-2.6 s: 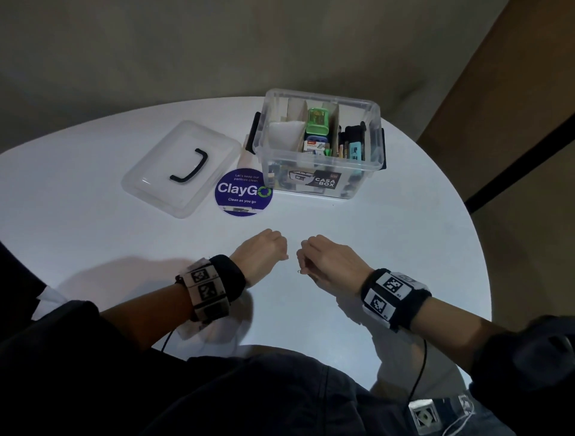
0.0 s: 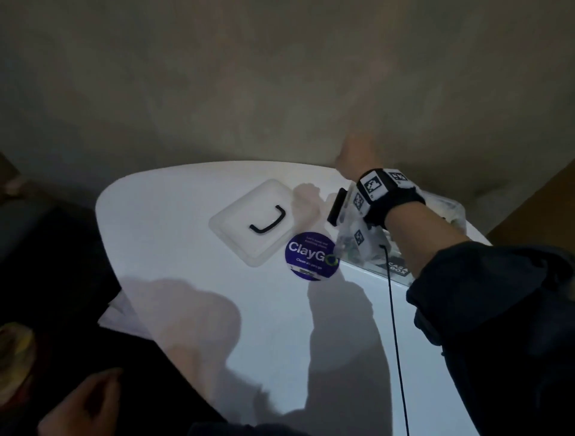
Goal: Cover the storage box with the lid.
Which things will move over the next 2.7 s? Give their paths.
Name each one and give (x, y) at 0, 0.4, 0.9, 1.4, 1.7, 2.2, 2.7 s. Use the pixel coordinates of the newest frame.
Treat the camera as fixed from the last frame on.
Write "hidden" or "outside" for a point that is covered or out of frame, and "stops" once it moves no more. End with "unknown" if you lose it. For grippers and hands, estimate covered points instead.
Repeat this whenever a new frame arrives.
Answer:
clear plastic lid with black handle: (262, 221) (262, 221) (256, 219) (287, 158) (399, 182) (401, 213) (400, 214)

